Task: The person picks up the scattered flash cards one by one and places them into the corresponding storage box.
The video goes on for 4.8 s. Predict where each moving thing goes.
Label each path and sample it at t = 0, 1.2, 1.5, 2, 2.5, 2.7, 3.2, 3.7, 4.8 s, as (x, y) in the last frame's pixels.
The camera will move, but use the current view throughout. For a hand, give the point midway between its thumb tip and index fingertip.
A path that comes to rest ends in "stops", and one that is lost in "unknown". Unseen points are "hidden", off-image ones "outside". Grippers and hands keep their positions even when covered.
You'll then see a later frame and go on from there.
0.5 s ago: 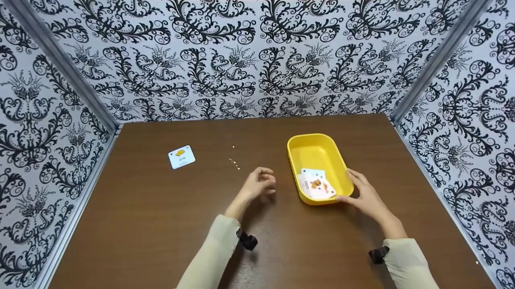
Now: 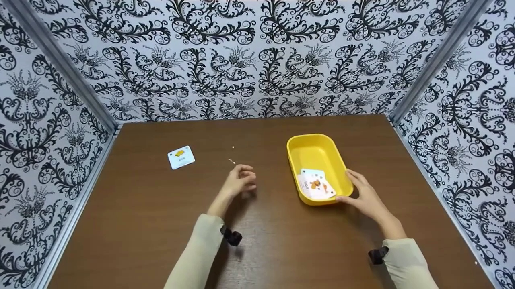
white flash card with a yellow picture: (182, 157) (181, 156) (181, 156) (186, 162) (189, 163) (189, 163) (188, 163) (188, 165) (193, 171)
left hand: (255, 176) (194, 166) (189, 170) (187, 172) (194, 176) (191, 172) (188, 169) (185, 173) (184, 175)

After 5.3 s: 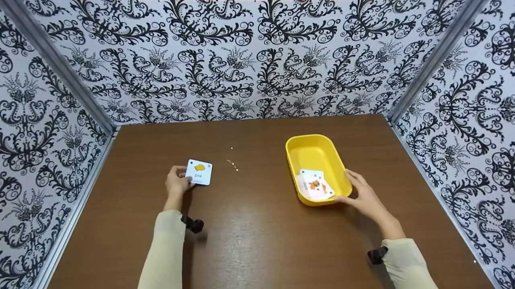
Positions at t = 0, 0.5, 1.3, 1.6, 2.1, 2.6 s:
white flash card with a yellow picture: (199, 172) (210, 171) (235, 165) (249, 164) (282, 170) (307, 182)
left hand: (190, 176) (201, 175) (226, 168) (240, 167) (272, 168) (294, 175)

